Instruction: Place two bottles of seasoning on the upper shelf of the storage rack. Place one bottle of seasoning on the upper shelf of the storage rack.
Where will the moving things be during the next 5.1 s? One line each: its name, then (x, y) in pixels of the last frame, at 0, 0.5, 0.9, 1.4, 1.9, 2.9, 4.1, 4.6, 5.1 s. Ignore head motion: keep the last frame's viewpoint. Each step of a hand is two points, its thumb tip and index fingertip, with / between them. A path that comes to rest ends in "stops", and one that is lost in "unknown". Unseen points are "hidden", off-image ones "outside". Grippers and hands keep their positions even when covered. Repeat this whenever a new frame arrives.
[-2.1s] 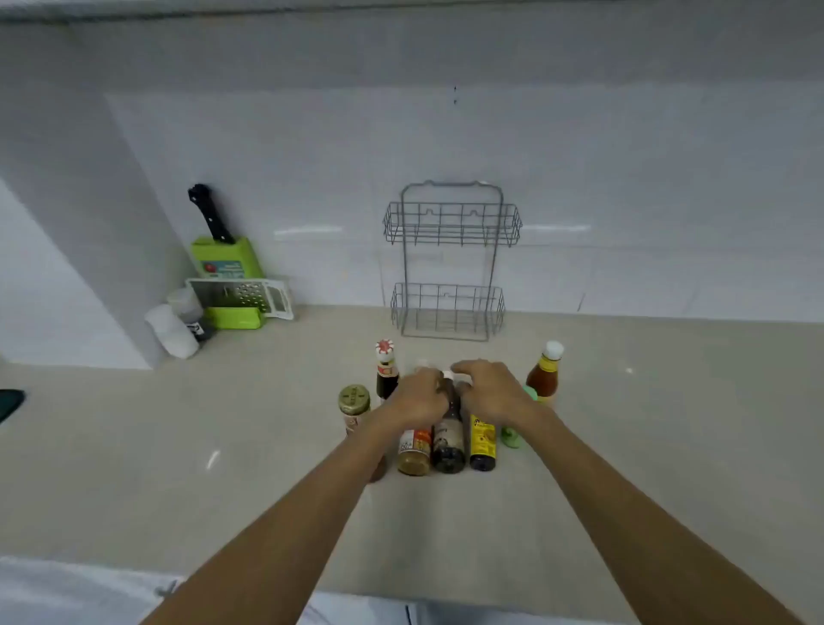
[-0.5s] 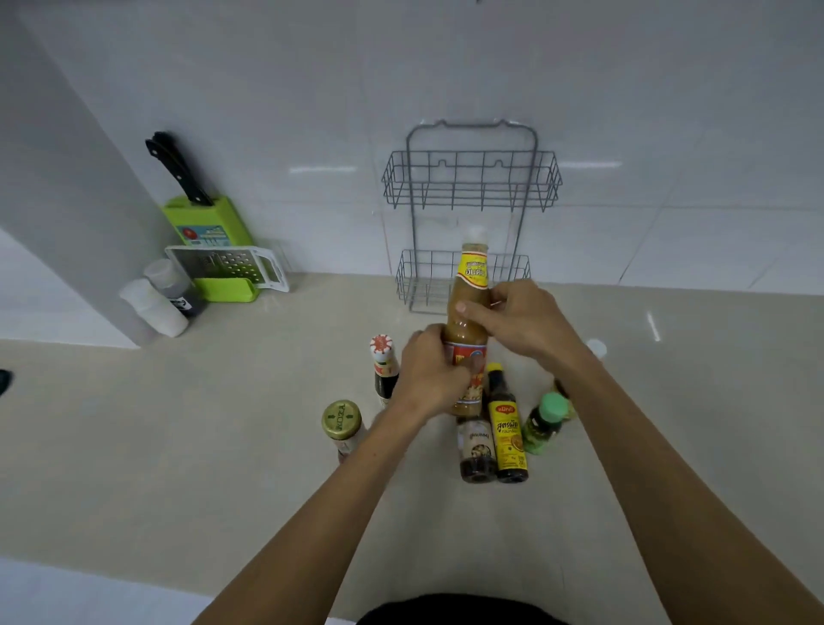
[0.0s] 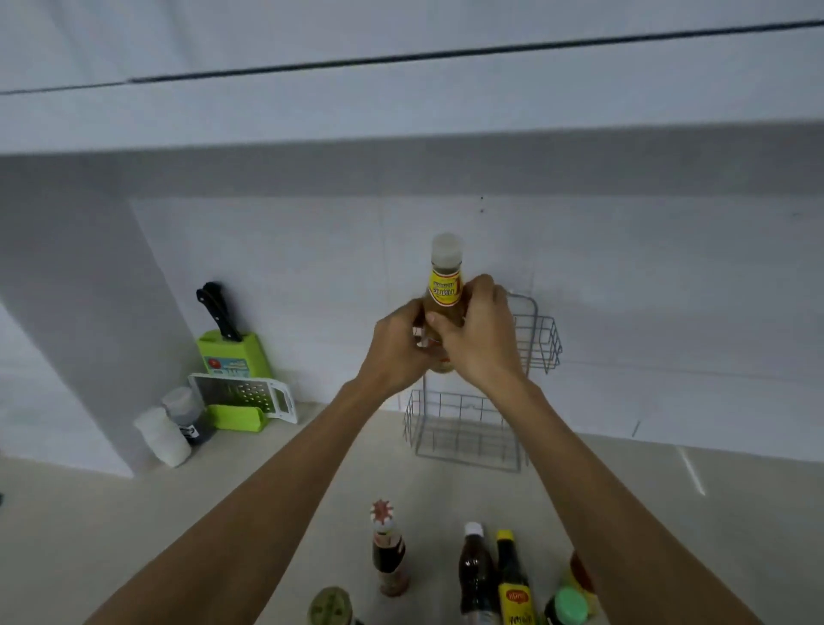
tall tan sauce bottle with red and yellow labels: (444, 309) (435, 272) (423, 283) (419, 284) stops
dark sauce bottle with white cap: (478, 582) (478, 582) (478, 582) (478, 582) (486, 607) (480, 409) (452, 297) stops
Maggi bottle with yellow cap and label: (514, 590) (514, 590) (514, 590) (514, 590) (514, 590) (514, 590) (514, 590) (514, 590) (520, 616)
left hand: (444, 351)/(438, 321) (441, 304)/(430, 280) (425, 314)/(417, 294) (433, 325)/(401, 308) (478, 550)/(476, 527) (476, 479)/(471, 448) (435, 345)/(423, 329) (510, 492)/(494, 478) (521, 609)/(506, 610)
right hand: (431, 315)/(462, 295) (423, 252)/(438, 257) (408, 264)/(424, 270) (433, 292)/(457, 279) (483, 517)/(490, 501) (462, 428)/(496, 402) (445, 305)/(466, 295) (512, 366)/(519, 373) (529, 476)/(528, 480)

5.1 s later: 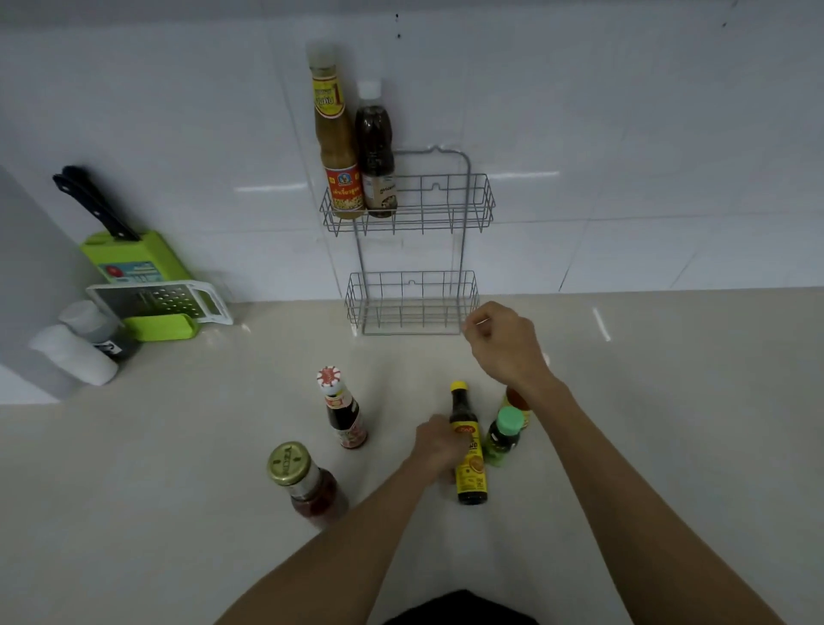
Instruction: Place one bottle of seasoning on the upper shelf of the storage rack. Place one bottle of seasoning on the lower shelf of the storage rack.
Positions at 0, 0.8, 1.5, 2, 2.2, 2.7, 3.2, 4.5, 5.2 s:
Maggi bottle with yellow cap and label: (467, 446) (412, 177) (409, 154) (400, 153) stops
red sauce bottle with gold cap: (310, 488) (310, 488) (310, 488) (310, 488) (310, 488) (252, 494) (165, 481) (117, 382) (156, 340)
left hand: (465, 434)/(454, 438) (401, 194)/(403, 170) (371, 180)/(370, 195) (290, 323)/(297, 313) (291, 366)/(299, 359) (336, 506)/(332, 472) (284, 493)/(287, 479) (271, 404)/(254, 393) (270, 344)/(255, 336)
right hand: (467, 324)/(466, 327) (410, 157)/(421, 164) (411, 170)/(417, 159) (371, 278)/(374, 267) (349, 388)/(344, 378) (261, 497)/(262, 438) (202, 456)/(261, 434) (177, 306)/(240, 319) (174, 302)/(247, 305)

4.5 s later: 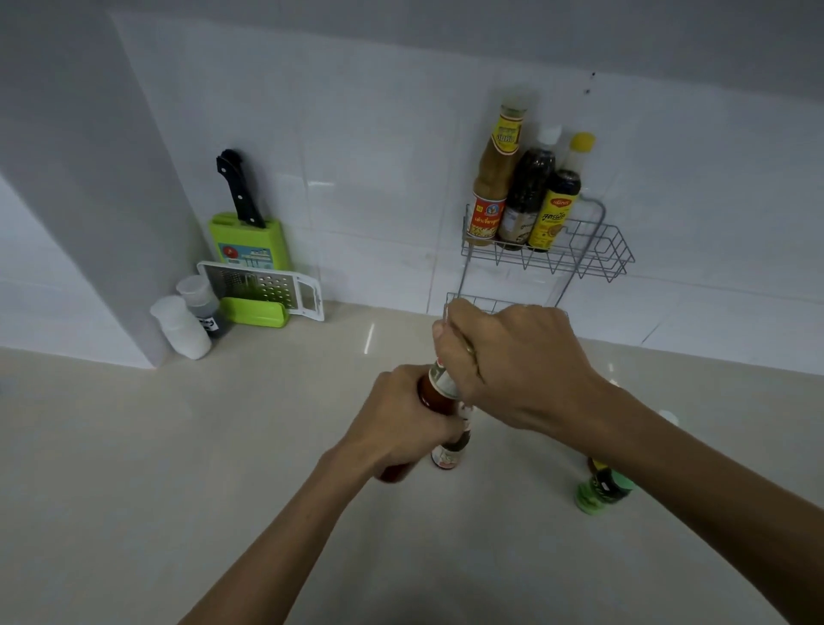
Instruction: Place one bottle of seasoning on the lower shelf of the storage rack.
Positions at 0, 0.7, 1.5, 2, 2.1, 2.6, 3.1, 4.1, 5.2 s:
red sauce bottle with gold cap: (434, 399) (431, 358) (490, 298) (479, 296) (477, 299) (469, 297) (464, 291) stops
small dark bottle with red-and-white cap: (452, 441) (452, 441) (452, 441) (452, 441) (452, 441) (452, 441) (452, 441) (455, 427) (500, 298)
left hand: (461, 426)/(456, 414) (444, 363)/(437, 354) (493, 342)/(480, 298) (469, 317)/(476, 285) (471, 320)/(475, 284) (463, 315)/(458, 297) (452, 316)/(453, 291) (464, 455)/(464, 420) (480, 316)/(484, 293)
right hand: (436, 325)/(465, 343) (416, 317)/(460, 328) (481, 299)/(500, 297) (473, 313)/(479, 280) (468, 317)/(476, 284) (460, 306)/(465, 289) (465, 289)/(477, 280) (463, 414)/(464, 391) (494, 293)/(508, 285)

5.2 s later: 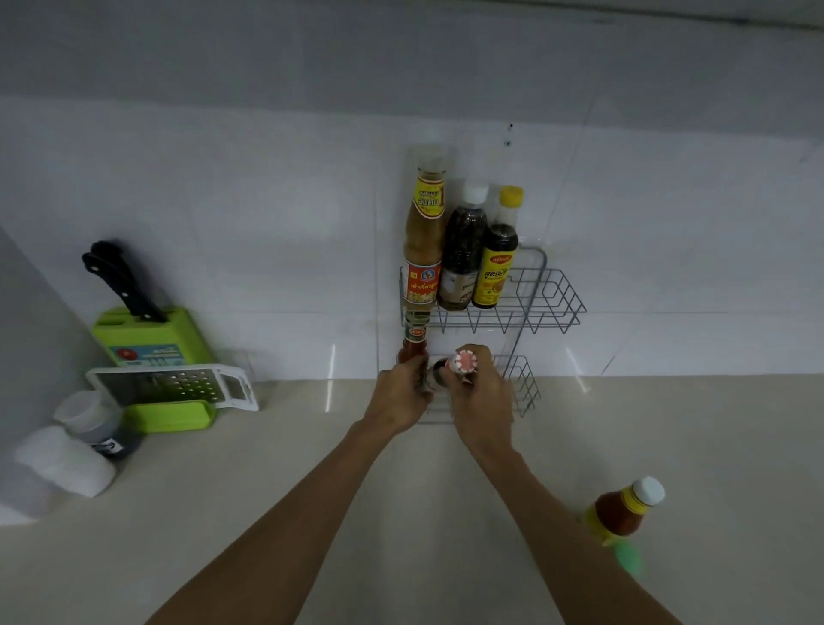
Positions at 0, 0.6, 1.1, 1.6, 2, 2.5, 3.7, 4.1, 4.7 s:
small dark bottle with red-and-white cap: (452, 370) (442, 359) stops
small bottle with green cap and label: (623, 562) hidden hidden (611, 590) (584, 605) (505, 583) (469, 608) (483, 585) outside
left hand: (433, 392)/(434, 363) (415, 401)/(414, 384) (433, 423)/(436, 402) (525, 556)/(514, 508) (548, 620)/(532, 542) outside/(505, 591) outside/(496, 589) (506, 614)/(505, 579) outside
right hand: (444, 369)/(458, 358) (439, 346)/(453, 340) (446, 393)/(461, 375) (616, 569)/(619, 540) (592, 588)/(605, 571) (490, 602)/(534, 574) (473, 565)/(505, 543) (496, 514)/(517, 530) (586, 505)/(582, 529)

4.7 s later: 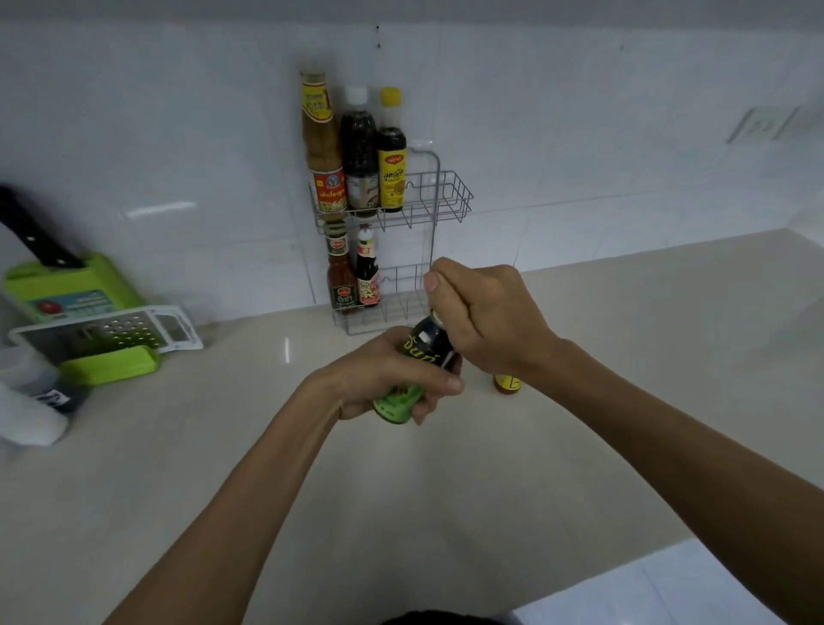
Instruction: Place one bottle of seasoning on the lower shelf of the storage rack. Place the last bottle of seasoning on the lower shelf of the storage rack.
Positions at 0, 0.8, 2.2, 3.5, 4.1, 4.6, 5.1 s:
small bottle with green cap and label: (420, 362) (456, 304) (389, 274) stops
orange chili sauce bottle with white cap: (510, 376) (510, 376) hidden (520, 364) (493, 317) (493, 327) (496, 307)
left hand: (459, 394)/(453, 383) (469, 338)/(454, 306) (369, 303)/(375, 287) (491, 369)/(478, 343) (518, 339)/(502, 321) (527, 341)/(508, 328) (528, 320)/(507, 302)
right hand: (435, 269)/(443, 298) (445, 281)/(469, 284) (381, 270)/(392, 266) (525, 335)/(520, 332) (508, 248)/(542, 270) (519, 241)/(525, 258) (509, 224)/(558, 255)

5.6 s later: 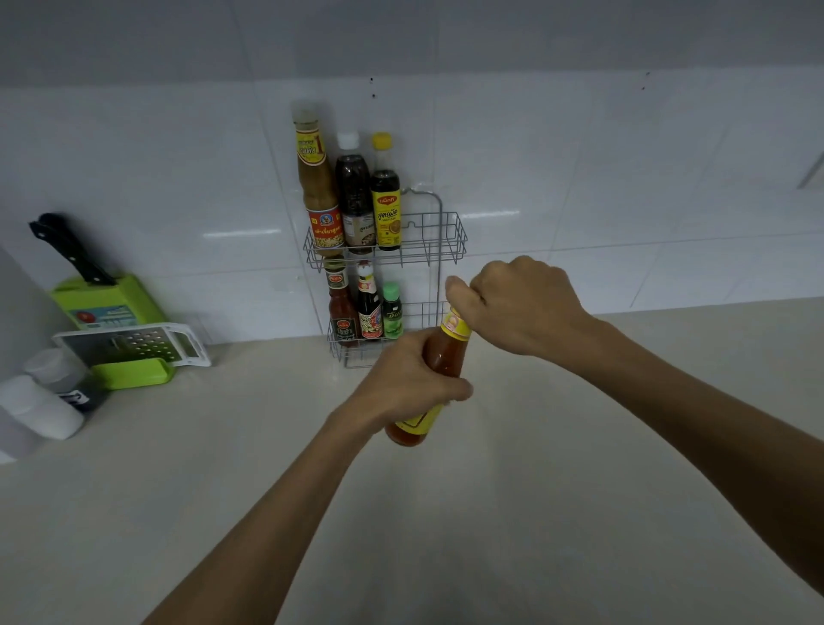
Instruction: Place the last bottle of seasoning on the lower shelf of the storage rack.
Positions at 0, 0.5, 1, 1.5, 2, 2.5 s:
orange chili sauce bottle with white cap: (436, 369) (434, 378) (424, 345) (414, 343) (425, 311) (416, 301)
left hand: (472, 391)/(457, 367) (468, 405)/(458, 379) (460, 360)/(434, 334) (424, 380)/(416, 339) (420, 336)/(406, 304) (390, 328)/(392, 319)
right hand: (449, 274)/(490, 307) (439, 282)/(473, 318) (423, 266)/(464, 303) (388, 299)/(428, 295) (423, 313)/(428, 291) (415, 304)/(418, 293)

